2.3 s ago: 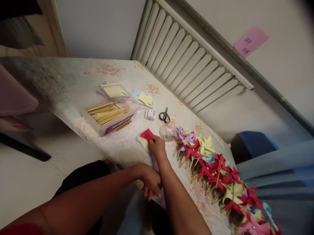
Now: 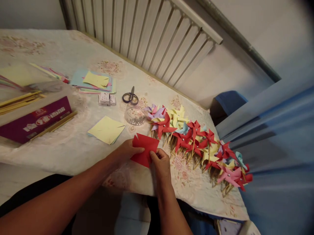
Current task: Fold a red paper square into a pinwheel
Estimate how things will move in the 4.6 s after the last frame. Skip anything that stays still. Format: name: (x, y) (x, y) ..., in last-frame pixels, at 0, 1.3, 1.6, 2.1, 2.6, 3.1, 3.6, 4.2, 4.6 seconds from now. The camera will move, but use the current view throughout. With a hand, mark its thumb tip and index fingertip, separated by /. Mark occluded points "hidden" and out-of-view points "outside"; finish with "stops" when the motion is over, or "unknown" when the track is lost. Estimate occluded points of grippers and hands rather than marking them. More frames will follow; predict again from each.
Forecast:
red paper square: (145, 150) (145, 149) (145, 150) (145, 149) (141, 153) (136, 170) (137, 165) stops
left hand: (146, 150)/(148, 146) (145, 150)/(146, 148) (145, 149)/(145, 148) (145, 151)/(147, 148) (142, 149)/(144, 151) (123, 170)/(120, 175) (134, 177)/(141, 164) (133, 177)/(139, 163) (133, 177)/(139, 164)
right hand: (150, 151)/(150, 155) (147, 152)/(145, 150) (147, 152)/(145, 149) (146, 152)/(144, 149) (147, 154)/(145, 154) (156, 171)/(157, 161) (129, 187)/(137, 166) (132, 195)/(138, 173) (129, 192)/(139, 168)

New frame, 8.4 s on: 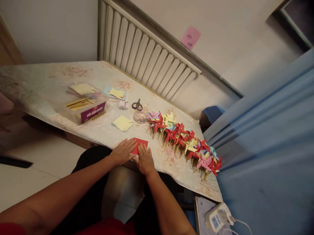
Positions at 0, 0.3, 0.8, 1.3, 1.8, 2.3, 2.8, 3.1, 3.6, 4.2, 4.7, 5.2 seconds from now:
red paper square: (140, 146) (139, 146) (140, 146) (140, 146) (140, 146) (140, 146) (139, 146) (140, 146) (140, 147) (141, 148) (143, 157) (145, 156)
left hand: (135, 154)/(138, 144) (135, 155)/(138, 144) (135, 155)/(138, 144) (135, 154)/(138, 144) (135, 154)/(138, 144) (135, 154)/(138, 144) (135, 154)/(138, 144) (134, 154)/(137, 143) (133, 152)/(136, 148) (135, 152)/(135, 154) (140, 168)/(142, 168) (141, 161)/(145, 160)
right hand: (133, 157)/(138, 146) (133, 157)/(138, 146) (133, 159)/(137, 147) (133, 161)/(137, 148) (133, 161)/(137, 148) (131, 159)/(137, 146) (131, 158)/(137, 146) (134, 166)/(138, 152) (151, 157)/(149, 153) (152, 156)/(149, 158) (145, 161)/(147, 160) (150, 161)/(150, 154)

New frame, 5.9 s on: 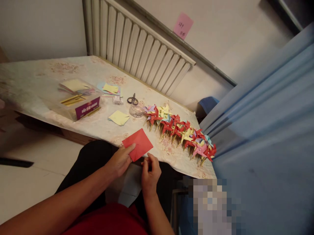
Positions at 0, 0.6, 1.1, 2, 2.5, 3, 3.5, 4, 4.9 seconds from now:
red paper square: (138, 144) (141, 146) (142, 147) (140, 149) (139, 150) (139, 149) (140, 150) (142, 152) (146, 154)
left hand: (138, 144)/(140, 141) (142, 147)/(144, 147) (144, 151)/(144, 153) (143, 153)/(144, 154) (143, 156)/(143, 157) (143, 156)/(144, 156) (143, 157)/(143, 156) (143, 156)/(143, 153) (145, 158)/(147, 155)
right hand: (147, 161)/(147, 154) (145, 160)/(142, 155) (145, 156)/(143, 156) (146, 158)/(143, 160) (146, 157)/(144, 161) (144, 157)/(143, 161) (144, 157)/(143, 162) (151, 153)/(151, 153) (147, 154)/(148, 151)

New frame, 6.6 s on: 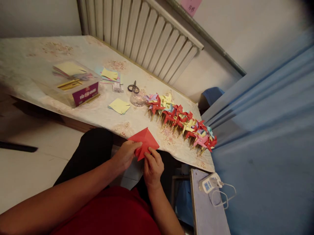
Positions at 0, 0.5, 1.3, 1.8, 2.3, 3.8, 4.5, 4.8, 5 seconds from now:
red paper square: (144, 142) (145, 142) (143, 143) (142, 143) (142, 143) (146, 151) (148, 143) stops
left hand: (144, 144)/(139, 149) (145, 145)/(142, 150) (145, 146)/(140, 150) (145, 146)/(140, 150) (144, 146)/(141, 150) (142, 154)/(139, 155) (145, 147)/(144, 149) (147, 146)/(146, 146) (147, 146)/(146, 145)
right hand: (148, 157)/(144, 153) (149, 152)/(148, 151) (148, 149)/(147, 149) (146, 149)/(145, 149) (147, 149)/(145, 150) (143, 151)/(143, 148) (149, 143)/(150, 141) (147, 143)/(148, 141) (146, 144)/(147, 141)

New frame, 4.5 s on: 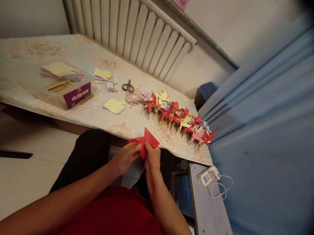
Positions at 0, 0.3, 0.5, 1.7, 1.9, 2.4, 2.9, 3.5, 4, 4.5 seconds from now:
red paper square: (145, 142) (144, 142) (143, 142) (138, 142) (138, 142) (139, 144) stops
right hand: (146, 142)/(147, 139) (144, 142)/(144, 140) (143, 142)/(144, 139) (144, 155)/(139, 150) (144, 154)/(139, 150) (145, 155)/(141, 151) (142, 158)/(136, 153) (144, 154)/(139, 152) (146, 149)/(144, 149) (145, 149)/(142, 150)

